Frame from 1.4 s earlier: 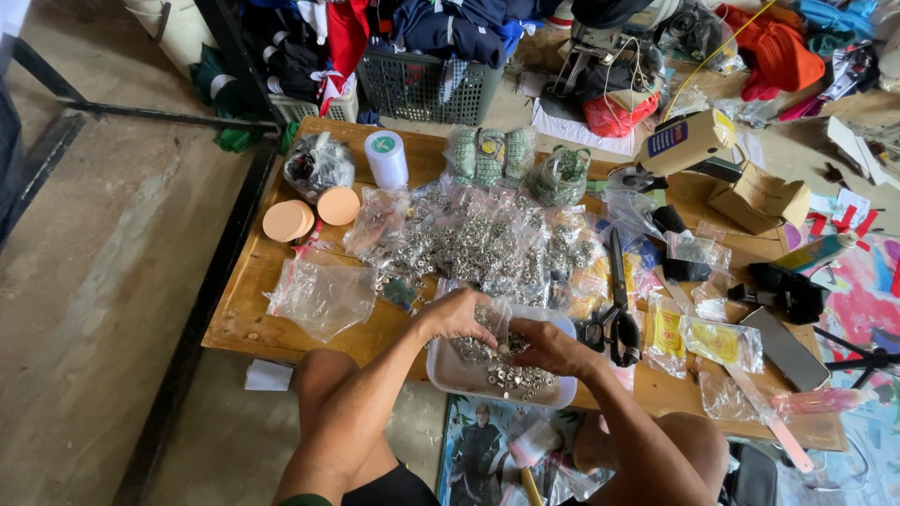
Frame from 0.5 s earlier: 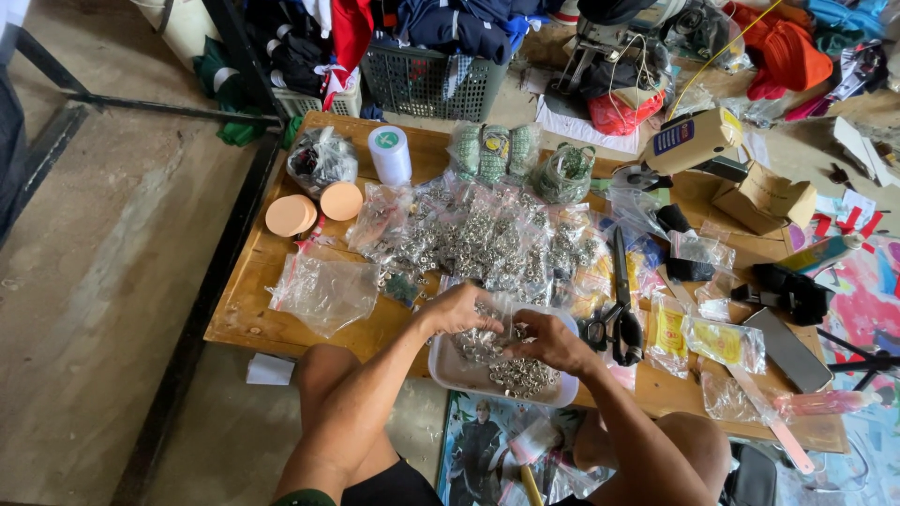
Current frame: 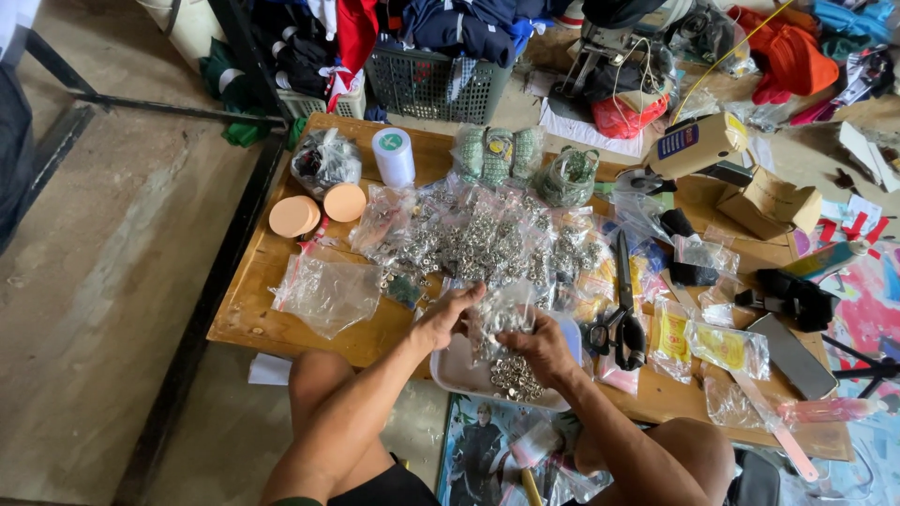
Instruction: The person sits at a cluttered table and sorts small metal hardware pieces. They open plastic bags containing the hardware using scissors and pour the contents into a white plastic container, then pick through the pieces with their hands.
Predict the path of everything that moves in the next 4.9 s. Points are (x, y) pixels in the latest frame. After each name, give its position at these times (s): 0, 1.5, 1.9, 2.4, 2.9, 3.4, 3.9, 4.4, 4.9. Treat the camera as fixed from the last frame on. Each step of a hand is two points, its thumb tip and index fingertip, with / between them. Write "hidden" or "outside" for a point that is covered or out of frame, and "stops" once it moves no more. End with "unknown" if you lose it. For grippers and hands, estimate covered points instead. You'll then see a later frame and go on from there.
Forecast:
large clear plastic bag: (501, 318) (517, 331) (512, 331) (512, 325) (512, 333) (517, 324) (507, 322) (504, 305) (488, 283)
left hand: (487, 291)/(486, 301) (512, 358)/(513, 312) (518, 363)/(517, 305) (495, 336)/(489, 319) (499, 323)/(477, 326) (498, 310)/(482, 319) (495, 291)/(489, 313) (474, 281)/(474, 288) (445, 262)/(446, 270)
right hand: (486, 339)/(497, 312) (522, 359)/(526, 314) (515, 334)/(516, 320) (521, 340)/(517, 300) (533, 317)/(533, 306) (540, 317)/(540, 301) (527, 333)/(531, 300) (557, 289)/(550, 294) (505, 371)/(500, 336)

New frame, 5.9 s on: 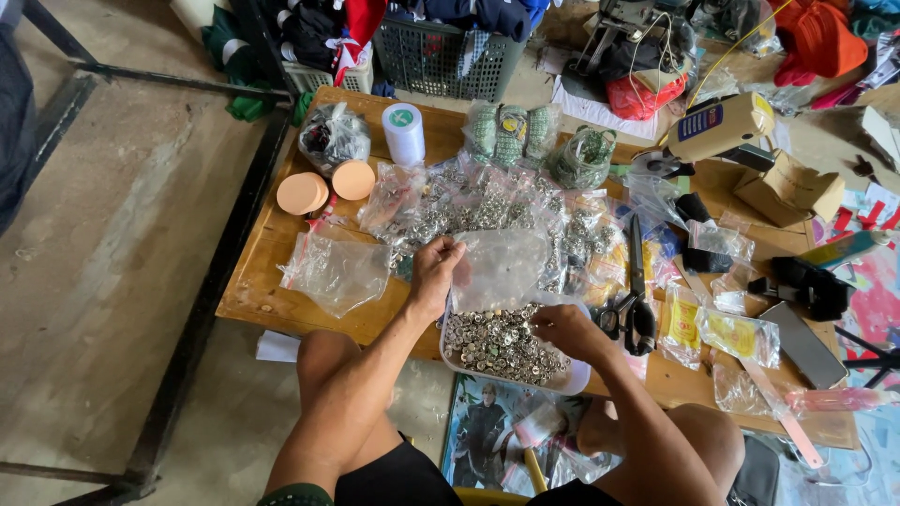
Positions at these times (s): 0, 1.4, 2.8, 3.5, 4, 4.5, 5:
right hand: (532, 331)/(528, 326) (536, 323)/(529, 321) (543, 337)/(528, 324) (543, 332)/(537, 317) (549, 348)/(549, 338) (558, 339)/(540, 320) (580, 333)/(566, 318)

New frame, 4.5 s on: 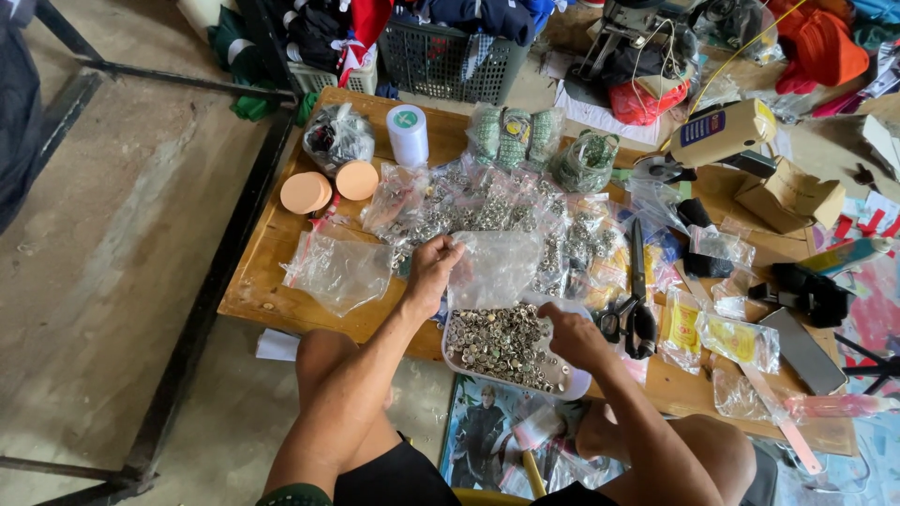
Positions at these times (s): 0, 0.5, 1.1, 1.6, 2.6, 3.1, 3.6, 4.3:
large clear plastic bag: (494, 268) (498, 277) (499, 301) (377, 238) (342, 269) stops
small clear zip bag: hidden hidden hidden hidden hidden hidden (541, 311) (530, 331)
left hand: (459, 247)/(455, 253) (466, 248)/(461, 255) (482, 276)/(475, 276) (356, 234)/(356, 232) (496, 362)/(526, 326) (493, 319)/(502, 319) (508, 329)/(506, 329) (535, 318)/(537, 319)
right hand: (558, 342)/(541, 322) (581, 336)/(568, 321) (535, 305)/(532, 304) (543, 307)/(540, 302) (548, 352)/(538, 325) (546, 327)/(546, 320) (552, 321)/(547, 306) (539, 324)/(535, 293)

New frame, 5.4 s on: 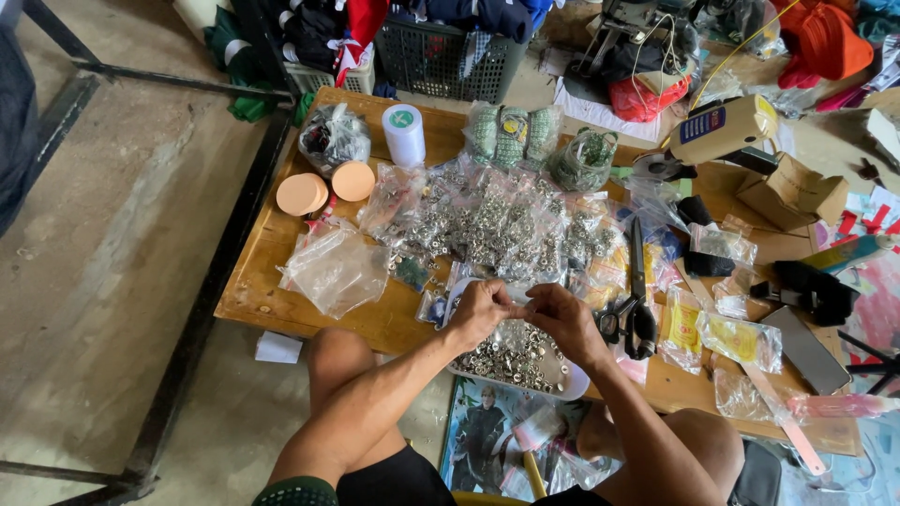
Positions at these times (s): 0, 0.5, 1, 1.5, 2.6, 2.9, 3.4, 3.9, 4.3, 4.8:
small clear zip bag: (516, 318) (521, 318) (520, 316) (524, 315) (506, 291) (501, 290) (506, 298) (513, 304) (517, 318) (518, 299)
left hand: (533, 310)/(519, 310) (527, 309)/(522, 311) (535, 334)/(531, 313) (536, 334)/(523, 309) (519, 299)/(513, 282) (515, 299)/(511, 283) (517, 306)/(516, 292) (524, 319)/(526, 298) (528, 342)/(534, 315) (521, 317)/(522, 295)
right hand: (528, 320)/(529, 296) (535, 315)/(534, 307) (531, 314)/(529, 311) (526, 324)/(525, 315) (499, 351)/(491, 338) (508, 344)/(500, 329) (501, 355)/(502, 346) (542, 324)/(536, 314) (534, 322)/(530, 308) (539, 325)/(536, 315)

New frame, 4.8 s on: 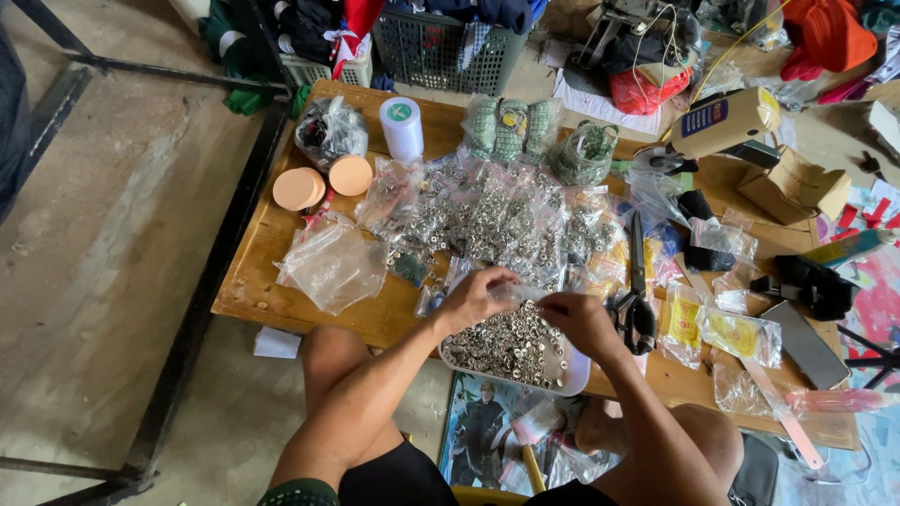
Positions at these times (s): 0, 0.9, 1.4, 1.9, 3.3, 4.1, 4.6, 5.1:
small clear zip bag: (517, 294) (517, 305) (516, 297) (501, 287) (503, 291) (517, 313) (519, 315) (515, 306)
left hand: (521, 312)/(522, 290) (527, 325)/(531, 299) (522, 311)/(525, 294) (515, 298)/(514, 281) (520, 302)/(518, 281) (528, 327)/(531, 306) (526, 333)/(529, 309) (530, 319)/(516, 297)
right hand: (538, 320)/(536, 310) (541, 308)/(535, 302) (537, 307)/(534, 299) (502, 345)/(501, 340) (500, 348)/(497, 344) (536, 311)/(529, 303) (535, 308)/(528, 300) (523, 325)/(524, 312)

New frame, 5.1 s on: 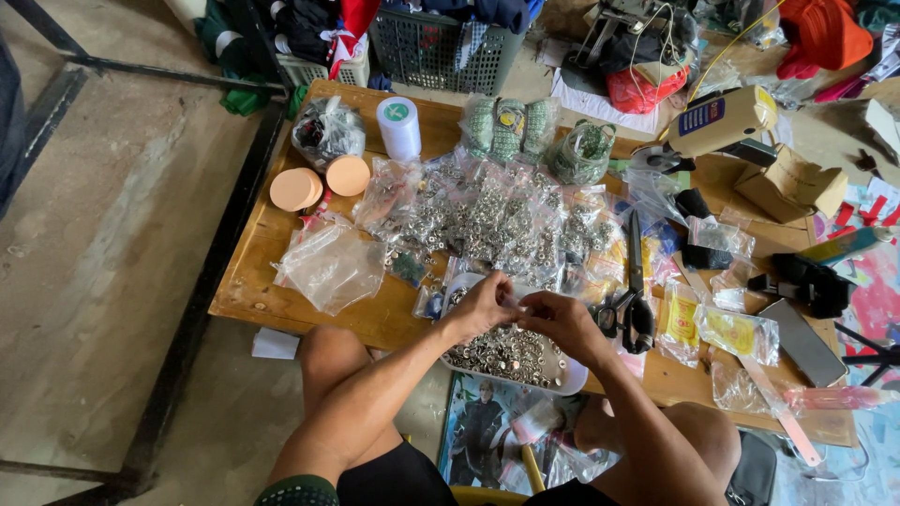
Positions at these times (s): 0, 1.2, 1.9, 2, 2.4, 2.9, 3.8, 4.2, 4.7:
small clear zip bag: (513, 305) (517, 322) (514, 317) (515, 320) (522, 324) stops
left hand: (529, 318)/(515, 296) (528, 315)/(526, 316) (524, 300)/(524, 311) (523, 297)/(522, 310) (522, 309)/(522, 322) stops
right hand: (521, 324)/(523, 311) (527, 312)/(525, 314) (531, 309)/(533, 302) (532, 308)/(532, 306) (574, 462)/(573, 458) outside outside outside outside

